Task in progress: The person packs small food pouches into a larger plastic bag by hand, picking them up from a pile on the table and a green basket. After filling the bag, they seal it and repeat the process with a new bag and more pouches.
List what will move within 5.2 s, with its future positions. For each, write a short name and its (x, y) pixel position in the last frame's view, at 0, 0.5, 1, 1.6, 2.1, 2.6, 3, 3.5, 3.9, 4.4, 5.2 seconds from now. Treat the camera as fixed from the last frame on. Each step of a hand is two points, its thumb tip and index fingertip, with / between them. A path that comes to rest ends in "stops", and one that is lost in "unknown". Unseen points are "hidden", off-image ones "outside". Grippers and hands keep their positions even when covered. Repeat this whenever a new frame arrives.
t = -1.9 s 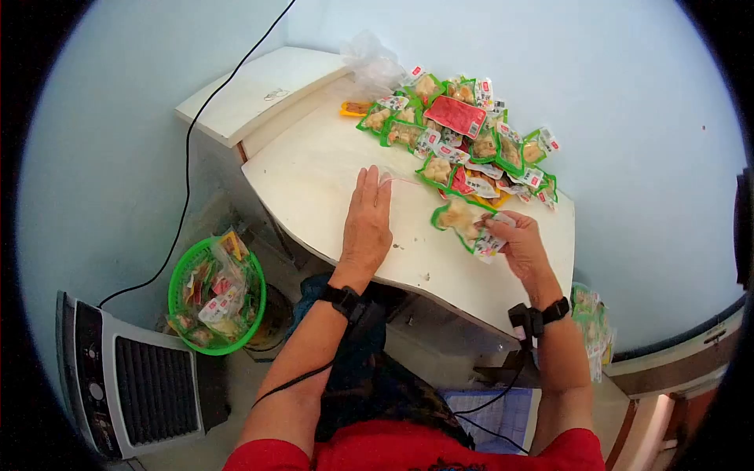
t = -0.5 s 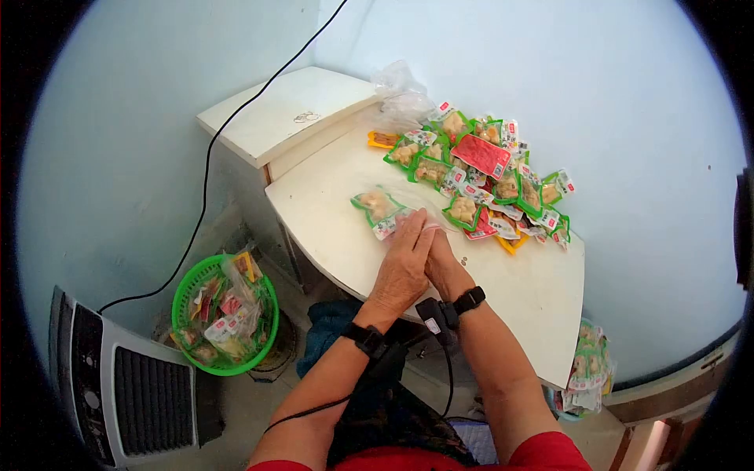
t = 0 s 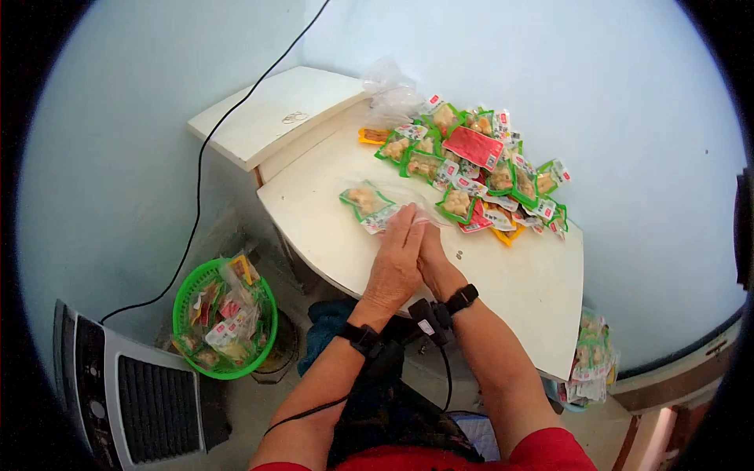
clear zip bag: (386, 205) (389, 204) (392, 205) (394, 206) (392, 206) (387, 208) (388, 207) (397, 206) (397, 203) (399, 204) (402, 209)
green food pouch: (459, 200) (459, 200) (457, 202) (461, 208) (482, 224) (464, 264) (447, 248) (408, 203) (394, 194) stops
red food pouch: (476, 219) (476, 219) (476, 219) (476, 219) (473, 217) (478, 236) stops
right hand: (411, 212)/(398, 213) (404, 229)/(392, 231) (464, 186)/(480, 185) (470, 198)/(474, 192) (497, 218)/(501, 217) (488, 267)/(483, 254) (463, 257)/(456, 243) (420, 222)/(415, 211) (411, 221)/(401, 217) (417, 208)/(409, 202) (488, 245)/(482, 232)

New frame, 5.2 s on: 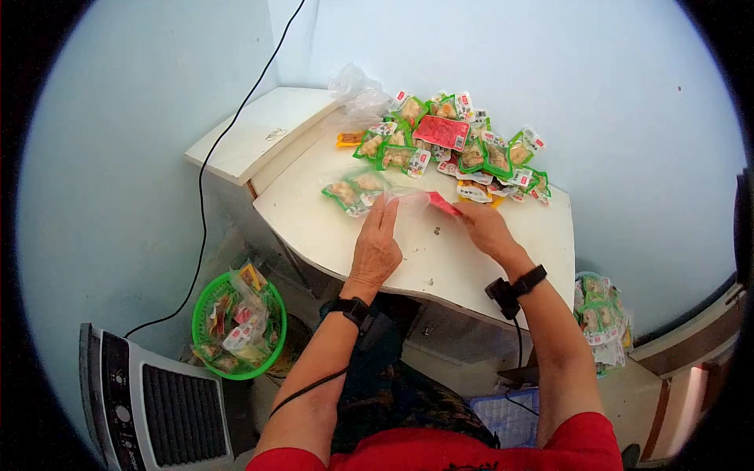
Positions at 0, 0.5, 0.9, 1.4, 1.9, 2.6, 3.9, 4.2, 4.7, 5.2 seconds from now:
red food pouch: (445, 205) (442, 234) (415, 223) (360, 192) (352, 194) stops
yellow food pouch: hidden hidden hidden hidden hidden hidden (475, 194) (475, 195) (486, 198) (503, 244)
left hand: (386, 234)/(393, 200) (389, 235)/(395, 198) (398, 234)/(397, 201) (417, 236)/(398, 202) (413, 237)/(400, 207) (408, 233)/(400, 205) unknown
right hand: (462, 217)/(455, 206) (465, 232)/(454, 234) (426, 225)/(425, 225) (386, 206)/(380, 205) (384, 199)/(374, 200) (430, 215)/(425, 212) (480, 203)/(487, 190) (489, 202)/(494, 189) (510, 200)/(506, 197) (513, 221)/(522, 208)

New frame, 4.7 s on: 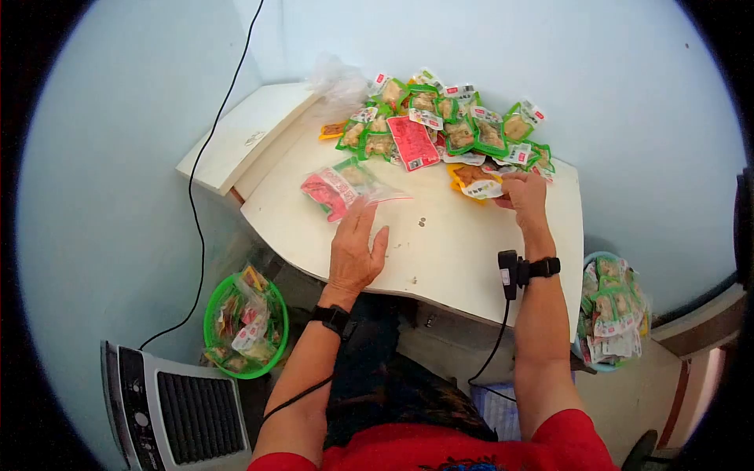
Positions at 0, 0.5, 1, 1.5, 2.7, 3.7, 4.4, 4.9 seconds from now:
clear zip bag: (348, 190) (346, 190) (338, 193) (334, 195) (338, 193) (340, 192) (343, 201) (320, 253)
red food pouch: (329, 192) (329, 192) (329, 192) (329, 192) (329, 192) (329, 192) (329, 197) (317, 243)
yellow food pouch: (476, 181) (502, 230) (499, 227) (495, 212) (342, 187) (339, 179) (343, 187) (327, 256)
left hand: (383, 232)/(373, 203) (383, 231)/(373, 203) (370, 229)/(369, 204) (365, 231)/(369, 202) (371, 231)/(373, 199) (369, 231)/(367, 203) (335, 262)/(332, 251) (263, 268)/(263, 264)
right hand: (503, 182)/(499, 178) (510, 205)/(521, 188) (511, 210)/(517, 197) (517, 201)/(521, 195) (372, 196)/(361, 188) (382, 211)/(378, 203) (418, 221)/(415, 216) (397, 236)/(392, 233)

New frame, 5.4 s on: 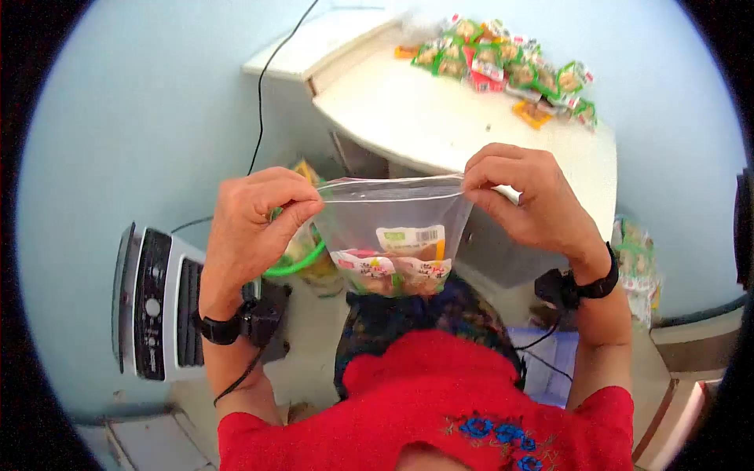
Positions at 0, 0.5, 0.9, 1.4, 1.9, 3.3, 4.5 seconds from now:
clear zip bag: (394, 235) (387, 277) (386, 292) (412, 297) (406, 317) (417, 312) (391, 307)
red food pouch: (368, 263) (364, 288) (363, 294) hidden hidden hidden (367, 314)
yellow food pouch: (413, 252) (406, 280) (406, 291) (425, 294) hidden hidden (412, 304)
left hand: (311, 207)/(309, 201) (311, 257)/(310, 251) (307, 280)/(305, 271) (393, 286)/(390, 270) (394, 306)/(396, 300) (386, 315)/(381, 316) (391, 287)/(394, 287)
right hand: (477, 195)/(478, 194) (452, 238)/(448, 231) (458, 258)/(450, 254) (461, 270)/(455, 265) (428, 295)/(428, 286) (418, 328)/(399, 289) (427, 328)/(414, 284)

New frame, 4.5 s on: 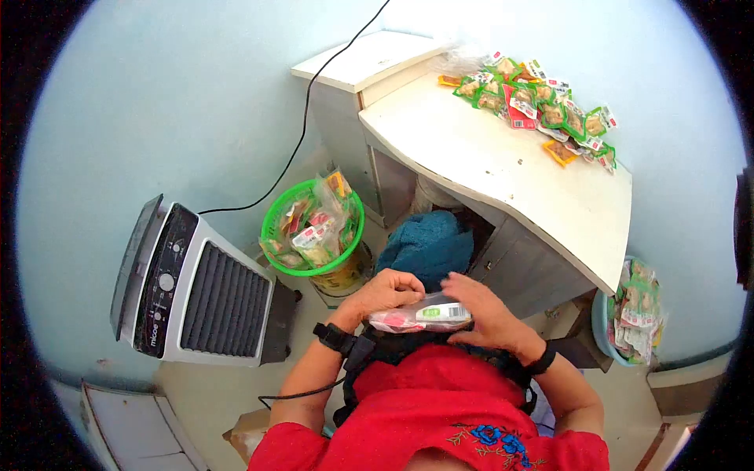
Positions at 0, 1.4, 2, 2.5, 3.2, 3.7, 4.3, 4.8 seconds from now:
clear zip bag: (421, 314) (320, 230) stops
clear zip bag: hidden hidden hidden hidden hidden hidden (455, 34) (481, 29)
left hand: (419, 297)/(421, 298) (303, 251)/(307, 236) (320, 252)/(318, 250) (320, 258)/(320, 248) (427, 131)/(420, 116) stops
right hand: (451, 338)/(446, 293) (406, 253)/(400, 257) (407, 252)/(399, 255) (409, 257)/(400, 259) (528, 165)/(520, 162) (492, 66)/(490, 57) (455, 57)/(454, 47) (505, 28)/(511, 21)

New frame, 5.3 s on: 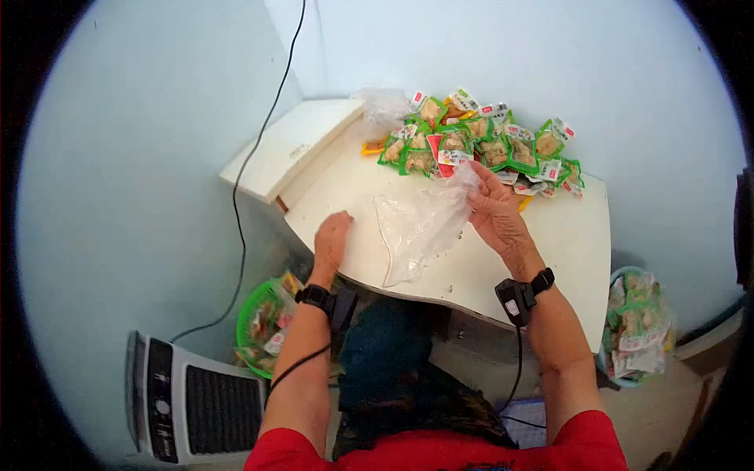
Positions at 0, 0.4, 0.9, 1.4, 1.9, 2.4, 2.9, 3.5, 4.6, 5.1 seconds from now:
clear zip bag: (422, 224) (430, 216) (409, 183) (400, 198) (424, 221) (344, 175) (389, 202) (395, 205) stops
left hand: (342, 214)/(346, 218) (387, 227)/(397, 231) (352, 207)/(355, 209) (332, 211)/(339, 214) (363, 230)/(371, 237) (299, 191)/(298, 195) (405, 234)/(401, 234) (410, 233)/(405, 233) (413, 253)/(428, 234) (402, 256)/(410, 224)
right hand: (469, 192)/(466, 161) (468, 198)/(463, 168) (467, 204)/(452, 197) (475, 210)/(467, 218) (488, 181)/(474, 194) (471, 189)/(463, 195) (438, 231)/(426, 229) (434, 244)/(420, 235) (433, 243)/(431, 202) (432, 246)/(431, 203)

